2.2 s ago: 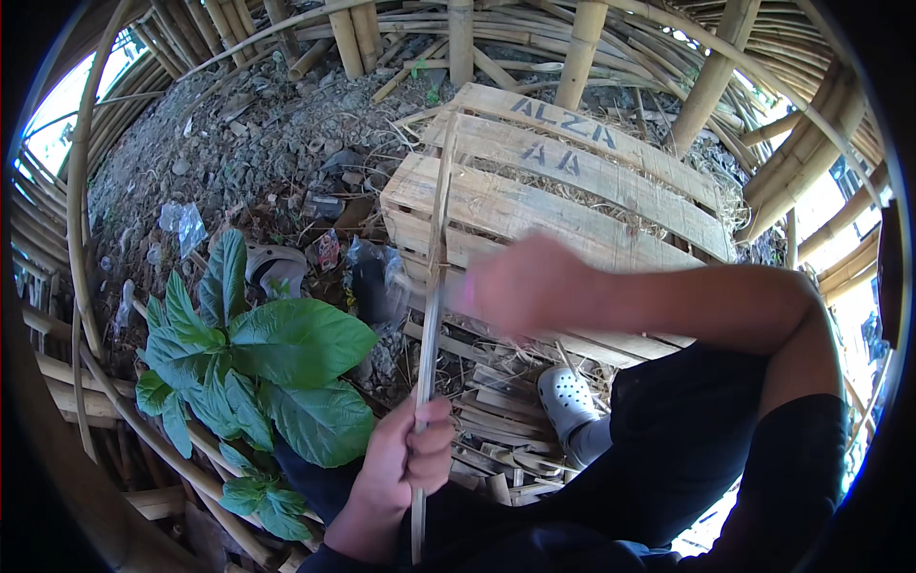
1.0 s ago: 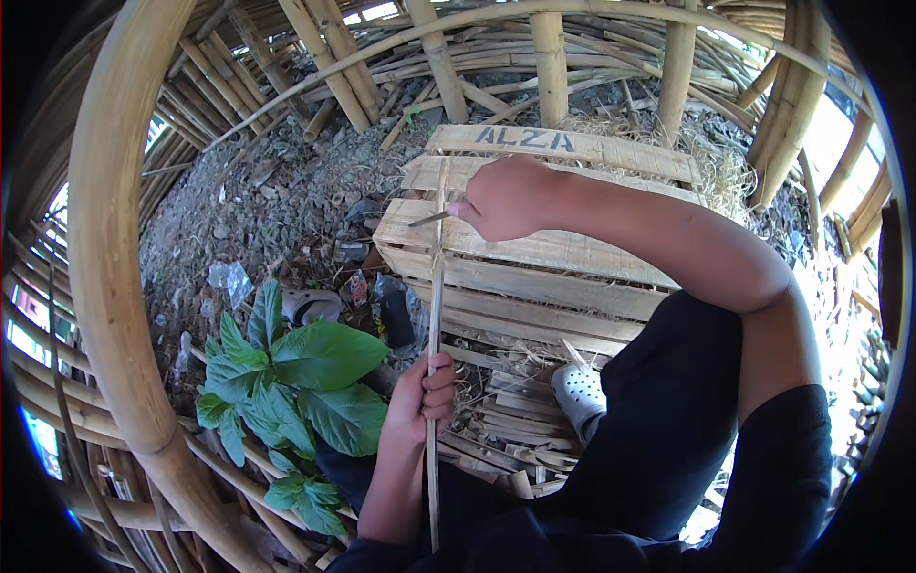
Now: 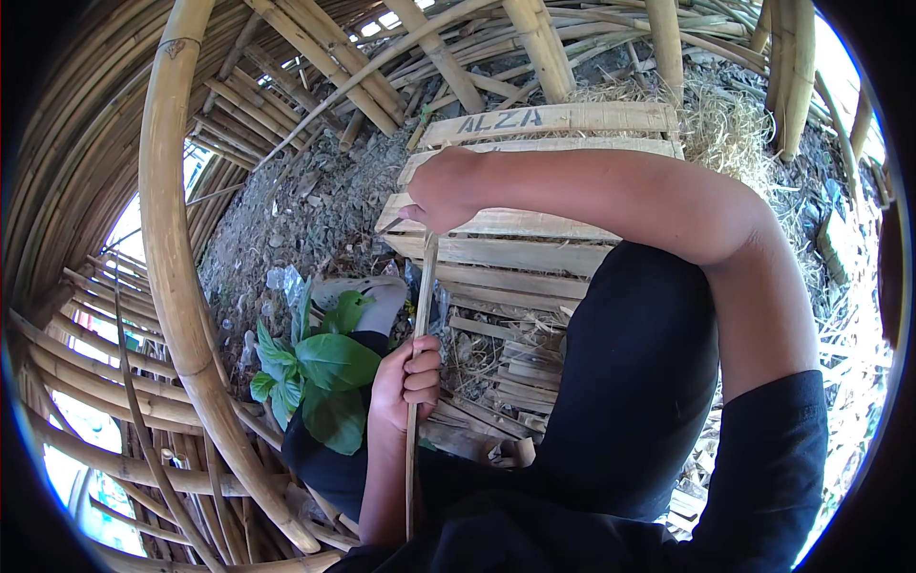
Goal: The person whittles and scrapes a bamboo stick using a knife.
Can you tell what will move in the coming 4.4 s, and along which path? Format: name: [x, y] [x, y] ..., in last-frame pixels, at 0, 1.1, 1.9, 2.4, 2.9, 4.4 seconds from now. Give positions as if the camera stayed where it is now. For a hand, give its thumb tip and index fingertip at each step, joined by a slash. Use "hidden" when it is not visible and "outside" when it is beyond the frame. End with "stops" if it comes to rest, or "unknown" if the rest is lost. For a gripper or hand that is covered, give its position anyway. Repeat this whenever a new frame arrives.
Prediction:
thin bamboo stick: [419, 337] [470, 278] [455, 277] [439, 272] [437, 278] [435, 279]
pink-handled knife: [408, 216] [491, 186] [464, 237] [443, 266] [440, 280] [435, 299]
left hand: [419, 338]/[414, 346] [454, 308]/[460, 324] [440, 297]/[446, 307] [416, 328]/[411, 337] [418, 331]/[406, 341] [421, 333]/[405, 342]
right hand: [407, 216]/[445, 208] [510, 189]/[507, 184] [481, 259]/[495, 245] [447, 268]/[488, 281] [440, 285]/[480, 289] [438, 296]/[476, 298]

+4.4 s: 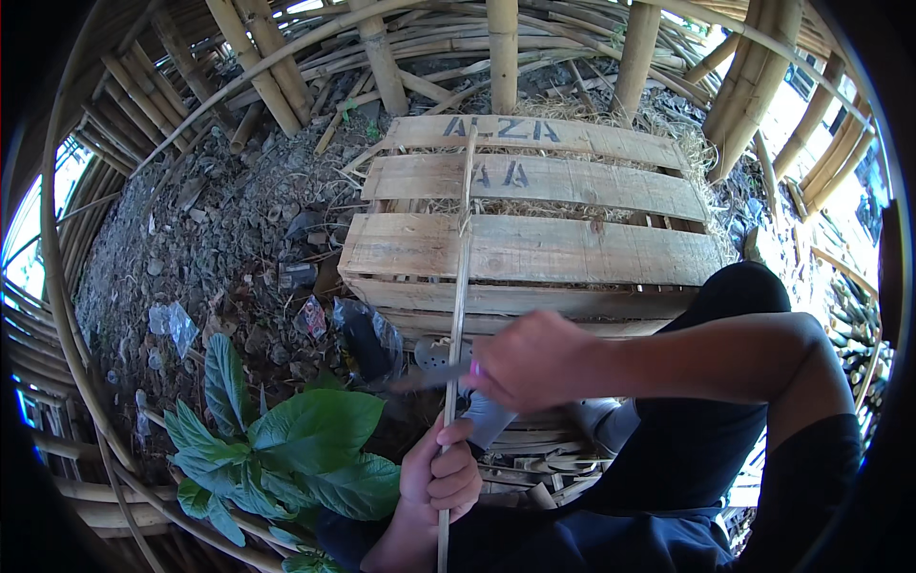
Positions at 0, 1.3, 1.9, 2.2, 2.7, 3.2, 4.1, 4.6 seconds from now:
thin bamboo stick: [455, 344] [474, 321] [447, 326] [452, 348] [441, 341] [451, 343] [462, 344] [470, 345]
pink-handled knife: [458, 371] [474, 329] [451, 394] [462, 339] [442, 307] [456, 300] [460, 303] [469, 363]
left hand: [444, 419]/[440, 443] [449, 424]/[447, 451] [435, 414]/[461, 439] [436, 419]/[446, 439] [420, 425]/[434, 448] [433, 422]/[447, 442] [440, 421]/[452, 445] [442, 421]/[455, 445]
right hand: [471, 369]/[515, 362] [468, 348]/[512, 332] [473, 402]/[507, 385] [483, 353]/[507, 342] [468, 323]/[490, 308] [488, 314]/[501, 296] [475, 326]/[497, 311] [495, 341]/[518, 329]

